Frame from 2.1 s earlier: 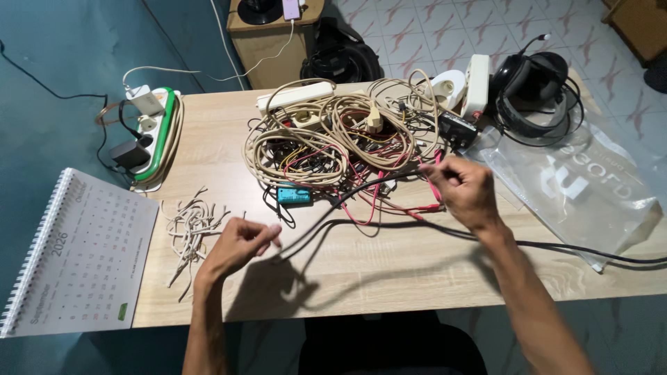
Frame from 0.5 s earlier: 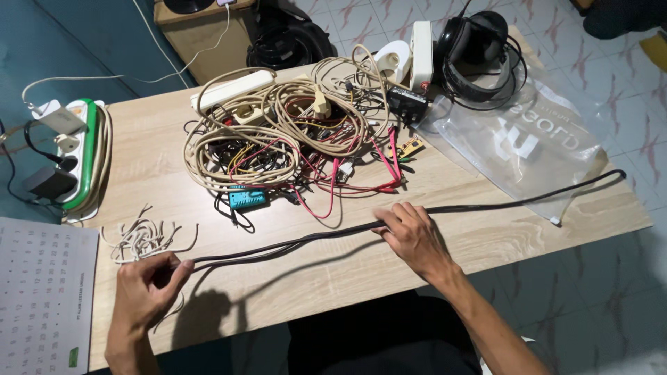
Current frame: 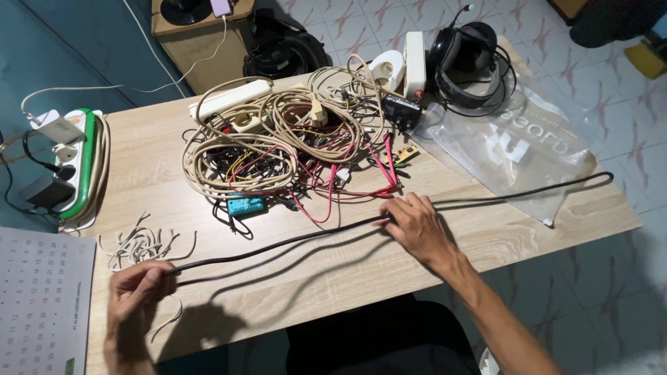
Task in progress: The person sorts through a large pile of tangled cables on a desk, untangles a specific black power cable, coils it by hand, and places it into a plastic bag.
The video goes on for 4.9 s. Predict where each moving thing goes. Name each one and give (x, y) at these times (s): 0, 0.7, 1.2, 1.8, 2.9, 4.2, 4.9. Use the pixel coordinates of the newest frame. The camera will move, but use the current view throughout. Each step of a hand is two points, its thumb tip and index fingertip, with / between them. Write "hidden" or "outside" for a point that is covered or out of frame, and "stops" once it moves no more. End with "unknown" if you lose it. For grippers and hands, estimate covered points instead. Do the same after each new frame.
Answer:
black power cable: (354, 225) (335, 221) (333, 228) (396, 230) (373, 231) stops
left hand: (155, 269)/(172, 270) (112, 272)/(125, 278) (118, 242)/(112, 245) (267, 230)/(270, 222) (268, 237)/(273, 223) (242, 243)/(233, 227) (205, 262)/(207, 250)
right hand: (383, 222)/(386, 210) (381, 221)/(384, 211) (419, 207)/(407, 197) (536, 186)/(521, 177) (490, 197)/(494, 185) (314, 238)/(297, 219) (325, 238)/(303, 227)

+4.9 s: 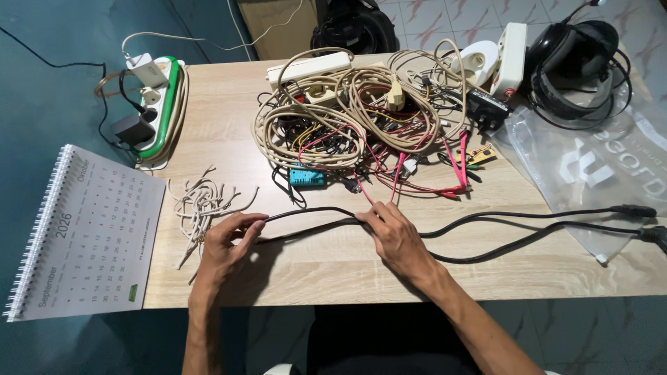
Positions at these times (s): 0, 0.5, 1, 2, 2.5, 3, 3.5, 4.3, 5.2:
black power cable: (429, 237) (425, 236) (432, 237) (430, 240) (437, 247) (417, 240) (434, 223) (460, 132) (430, 121)
left hand: (262, 228)/(265, 217) (256, 242)/(272, 216) (289, 281)/(276, 231) (270, 234)/(261, 214) (260, 229)/(256, 215) (244, 228)/(248, 205) (257, 223)/(254, 208) (292, 209)/(298, 195) (315, 199)/(320, 203)
right hand: (380, 230)/(360, 214) (385, 234)/(356, 207) (379, 235)/(354, 212) (380, 240)/(358, 221) (368, 242)/(374, 232) (410, 250)/(427, 243) (446, 230)/(464, 228) (579, 119)/(552, 135) (573, 79)/(575, 133)

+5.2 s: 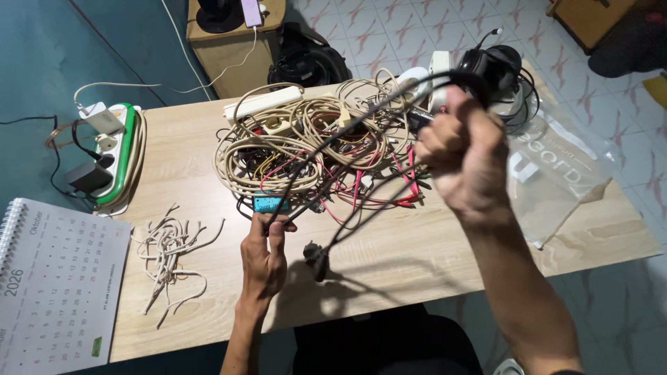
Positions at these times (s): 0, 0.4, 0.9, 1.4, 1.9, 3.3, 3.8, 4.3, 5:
black power cable: (365, 135) (423, 204) (446, 226) (442, 230) (407, 240) (404, 239) (398, 239) (386, 239) (380, 240)
left hand: (276, 219)/(283, 223) (317, 228)/(319, 226) (375, 262)/(366, 244) (370, 270)/(374, 249) (326, 266)/(324, 255) (346, 254)/(329, 246) (353, 281)/(338, 234) (358, 263)/(344, 244) (346, 262)/(337, 246)
right hand: (460, 91)/(472, 132) (525, 170)/(531, 194) (515, 194)/(523, 217) (506, 199)/(508, 207) (491, 257)/(498, 247) (482, 198)/(481, 206) (474, 197)/(483, 211) (467, 190)/(471, 200) (475, 178)/(476, 196)

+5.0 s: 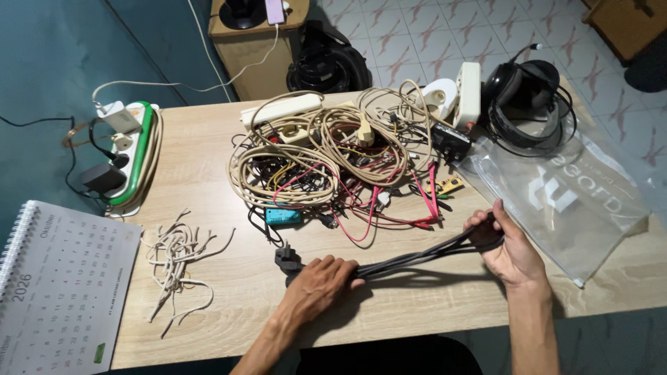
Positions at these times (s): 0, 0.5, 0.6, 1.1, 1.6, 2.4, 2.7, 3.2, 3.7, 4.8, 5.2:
black power cable: (396, 261) (396, 253) (396, 255) (396, 254) (397, 258) (398, 256) (399, 259) (393, 253) (393, 249) (379, 273) (416, 251)
left hand: (359, 283)/(351, 265) (327, 280)/(347, 249) (326, 277)/(348, 246) (342, 251)/(345, 246) (350, 259)/(342, 265) (334, 272)/(357, 240) (380, 289)/(367, 247) (341, 277)/(356, 250) (342, 276)/(353, 248) (358, 279)/(345, 282) (370, 307)/(370, 301)
right hand: (503, 202)/(503, 221) (499, 197)/(489, 204) (499, 196)/(488, 204) (489, 201)/(475, 209) (491, 204)/(481, 211) (489, 207)/(489, 216) (485, 210)/(487, 221) (497, 208)/(483, 218) (413, 233)/(410, 219) (418, 213)/(423, 246) (467, 179)/(469, 217)

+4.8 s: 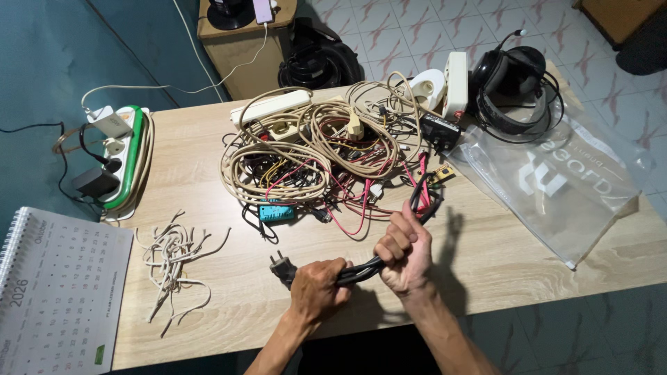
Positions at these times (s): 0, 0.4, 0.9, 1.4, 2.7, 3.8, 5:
black power cable: (373, 265) (408, 241) (424, 221) (426, 220) (424, 201) (433, 196) (444, 209)
left hand: (352, 271)/(340, 275) (363, 297)/(364, 292) (389, 274)/(382, 280) (404, 283)/(389, 271) (402, 269)/(410, 277) (411, 275)/(420, 277) (398, 265)/(398, 258)
right hand: (410, 204)/(415, 236) (457, 168)/(459, 205) (468, 151)/(468, 189) (467, 150)/(469, 188) (454, 117)/(443, 146) (452, 87)/(461, 116) (455, 137)/(462, 167)

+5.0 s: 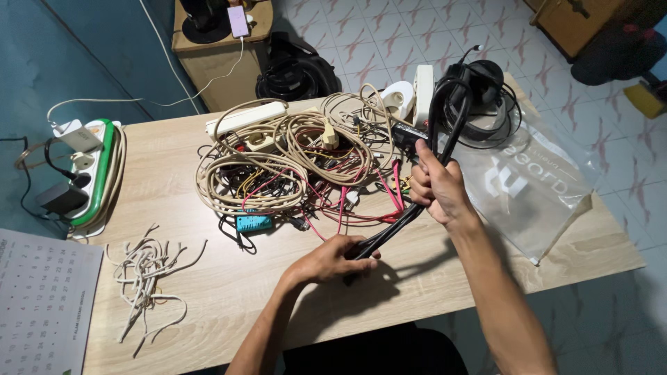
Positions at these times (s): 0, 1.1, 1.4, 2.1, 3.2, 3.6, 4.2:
black power cable: (415, 210) (379, 248) (366, 252) (370, 249) (365, 263) (364, 262) (372, 262)
left hand: (375, 266)/(375, 260) (341, 284)/(350, 263) (338, 284)/(351, 263) (352, 289)/(350, 270) (340, 291)/(350, 278) (357, 287)/(350, 272) (365, 285)/(358, 240)
right hand: (421, 143)/(429, 170) (373, 234)/(384, 241) (377, 238)/(373, 233) (389, 226)/(382, 227) (392, 253)/(393, 247) (380, 259)/(394, 248) (381, 291)/(380, 246)

